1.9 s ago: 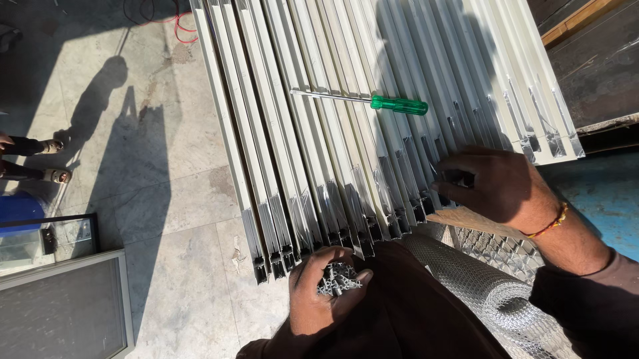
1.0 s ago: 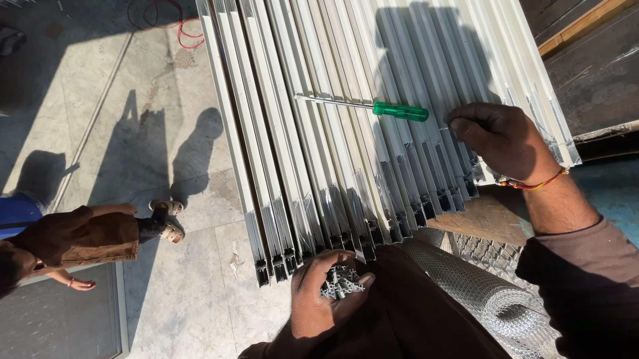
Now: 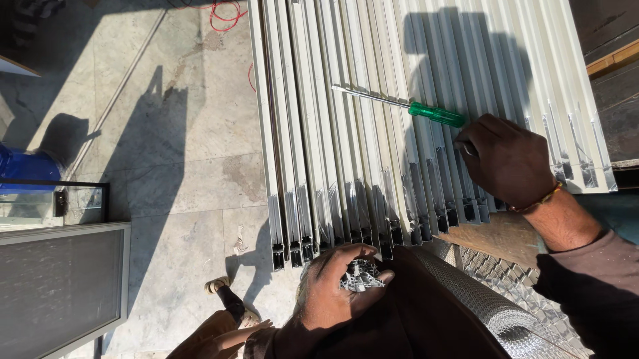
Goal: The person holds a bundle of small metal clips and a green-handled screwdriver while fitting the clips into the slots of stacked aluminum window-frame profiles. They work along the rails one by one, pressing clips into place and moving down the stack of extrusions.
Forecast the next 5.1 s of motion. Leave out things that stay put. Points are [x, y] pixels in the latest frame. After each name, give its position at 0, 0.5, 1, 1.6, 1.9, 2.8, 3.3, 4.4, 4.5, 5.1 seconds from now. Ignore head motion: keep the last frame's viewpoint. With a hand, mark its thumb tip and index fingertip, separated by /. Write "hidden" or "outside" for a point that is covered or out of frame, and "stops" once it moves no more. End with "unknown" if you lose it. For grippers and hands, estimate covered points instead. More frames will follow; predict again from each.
green-handled screwdriver: [399, 104] [399, 104] [399, 104] [469, 193] [426, 271] [398, 256] [393, 250] [381, 250] [379, 246] [384, 259]
bundle of small metal clips: [361, 275] [295, 274] [253, 268] [294, 266] [346, 311] [359, 317] [360, 317] [361, 318] [360, 319] [339, 303]
left hand: [389, 284]/[369, 248] [334, 276]/[315, 254] [292, 265]/[275, 248] [330, 280]/[316, 250] [358, 332]/[367, 290] [373, 328]/[378, 293] [379, 324]/[383, 292] [380, 324]/[383, 293] [375, 328]/[382, 293] [367, 317]/[367, 285]
right hand: [457, 143]/[464, 143] [522, 242]/[504, 228] [475, 191]/[469, 168] [482, 216]/[481, 193] [441, 308]/[444, 273] [410, 294]/[413, 263] [409, 283]/[412, 253] [390, 296]/[398, 251] [390, 285]/[396, 248] [377, 306]/[390, 260]

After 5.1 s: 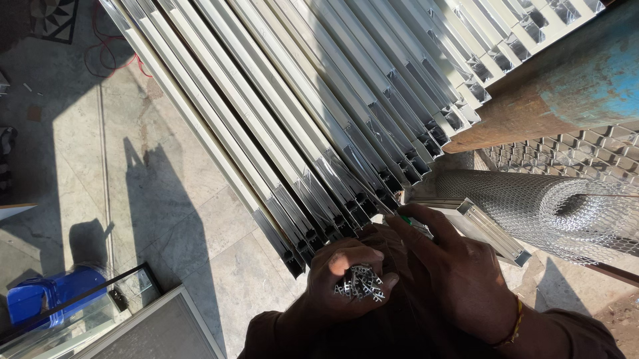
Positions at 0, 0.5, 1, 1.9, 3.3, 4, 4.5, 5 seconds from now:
green-handled screwdriver: [392, 213] [384, 219] [362, 201] [374, 214] [377, 204] [425, 185] [428, 171] [427, 177]
bundle of small metal clips: [360, 283] [348, 299] [342, 307] [341, 296] [345, 292] [366, 279] [398, 271] [393, 272]
left hand: [396, 282]/[377, 254] [385, 304]/[366, 268] [380, 315]/[361, 279] [376, 300]/[357, 272] [379, 297]/[364, 268] [403, 281]/[384, 251] [434, 273]/[416, 237] [430, 276]/[410, 237]
right hand: [401, 266]/[389, 217] [387, 273]/[379, 220] [372, 249]/[365, 203] [378, 265]/[373, 217] [402, 225]/[395, 197] [456, 228]/[436, 187] [440, 215]/[430, 174] [437, 225]/[427, 180]

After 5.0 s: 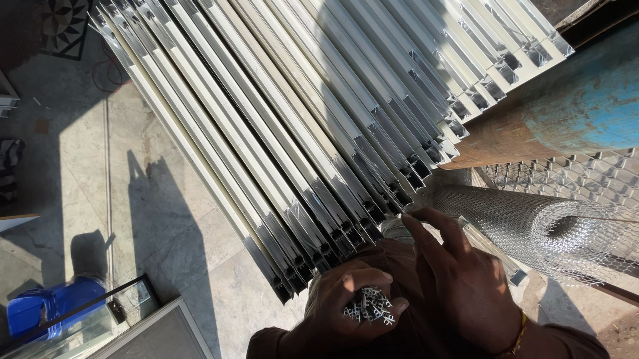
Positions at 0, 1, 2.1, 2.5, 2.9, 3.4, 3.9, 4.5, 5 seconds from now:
green-handled screwdriver: [404, 213] [407, 210] [415, 202] [431, 181] [433, 177] [425, 170] [439, 182] [433, 159] [439, 170]
bundle of small metal clips: [369, 306] [366, 309] [386, 287] [397, 281] [397, 272] [402, 267] [406, 265] [406, 264] [408, 260]
left hand: [404, 310]/[384, 274] [401, 311]/[380, 278] [423, 289]/[401, 257] [433, 282]/[411, 251] [433, 273]/[409, 243] [440, 268]/[416, 239] [443, 267]/[419, 237] [441, 264]/[418, 236] [443, 261]/[419, 235]
right hand: [413, 260]/[403, 217] [429, 244]/[420, 210] [441, 248]/[429, 208] [454, 218]/[440, 185] [456, 211]/[440, 177] [445, 204]/[431, 169] [460, 225]/[447, 183] [454, 189]/[442, 156] [460, 204]/[449, 168]

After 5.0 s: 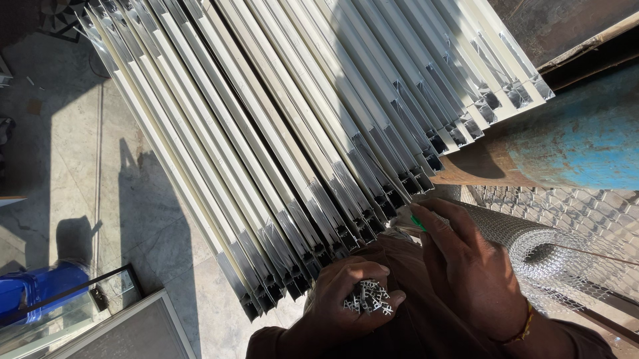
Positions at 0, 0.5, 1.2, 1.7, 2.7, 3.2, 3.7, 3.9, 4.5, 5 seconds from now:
green-handled screwdriver: [408, 208] [402, 201] [437, 214] [455, 166] [470, 158] [471, 152] [481, 162] [500, 156] [491, 142] [495, 142]
bundle of small metal clips: [368, 297] [368, 298] [371, 296] [393, 285] [420, 268] [436, 259] [450, 259] [448, 261] [442, 263] [444, 256]
left hand: [403, 301]/[381, 274] [404, 302]/[380, 275] [406, 300]/[386, 268] [427, 285]/[404, 256] [453, 269]/[436, 237] [471, 258]/[449, 228] [481, 262]/[461, 229] [481, 265]/[461, 232] [474, 265]/[454, 234] [476, 258]/[457, 228]
right hand: [426, 244]/[417, 209] [417, 234]/[409, 199] [459, 254]/[452, 218] [470, 196]/[463, 165] [487, 195]/[479, 161] [483, 184]/[475, 148] [497, 199]/[488, 162] [513, 190]/[507, 156] [505, 170]/[499, 141] [515, 182]/[508, 149]

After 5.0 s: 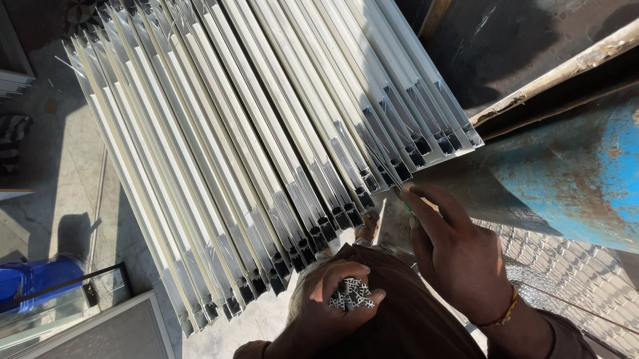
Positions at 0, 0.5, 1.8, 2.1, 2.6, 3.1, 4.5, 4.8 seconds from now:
green-handled screwdriver: [401, 190] [427, 192] [429, 142] [481, 163] [472, 143] [458, 131] [485, 158] [461, 163]
bundle of small metal clips: [351, 294] [359, 290] [380, 272] [381, 268] [379, 262] [391, 257] [389, 253] [390, 251]
left hand: [383, 298]/[364, 268] [392, 295]/[374, 264] [412, 280]/[394, 250] [412, 276]/[394, 246] [411, 270]/[392, 240] [422, 267]/[405, 235] [419, 263]/[403, 233] [420, 261]/[405, 232]
right hand: [418, 229]/[411, 198] [441, 229]/[435, 195] [438, 173]/[433, 144] [492, 200]/[489, 169] [482, 174]/[478, 146] [468, 160]/[466, 132] [496, 190]/[495, 161] [477, 193]/[473, 158]

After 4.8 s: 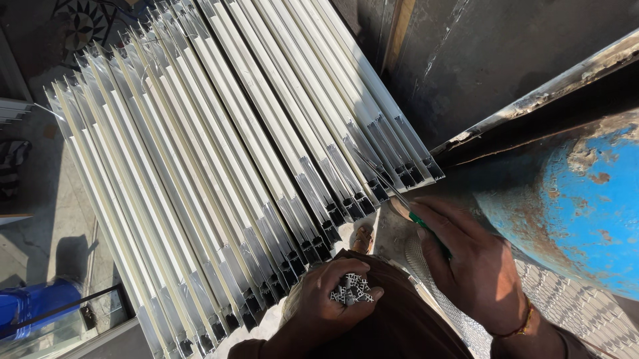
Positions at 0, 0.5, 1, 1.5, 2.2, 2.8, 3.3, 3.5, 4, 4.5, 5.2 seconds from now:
green-handled screwdriver: [407, 207] [397, 198] [387, 188] [391, 195] [414, 193] [420, 213] [384, 254] [334, 283] outside outside outside
bundle of small metal clips: [351, 289] [349, 288] [353, 289] [351, 295] [345, 302] [324, 304] [291, 346] outside outside outside outside
left hand: [380, 299]/[366, 269] [379, 298]/[362, 266] [382, 299]/[366, 268] [381, 304]/[364, 273] [374, 313]/[357, 281] [351, 318]/[340, 291] outside/[310, 347] outside outside outside outside
right hand: [423, 237]/[417, 204] [413, 228]/[404, 197] [399, 217]/[392, 189] [404, 224]/[398, 195] [424, 219]/[420, 194] [435, 246]/[437, 218] [406, 285]/[386, 255] [357, 313]/[341, 282] outside outside outside

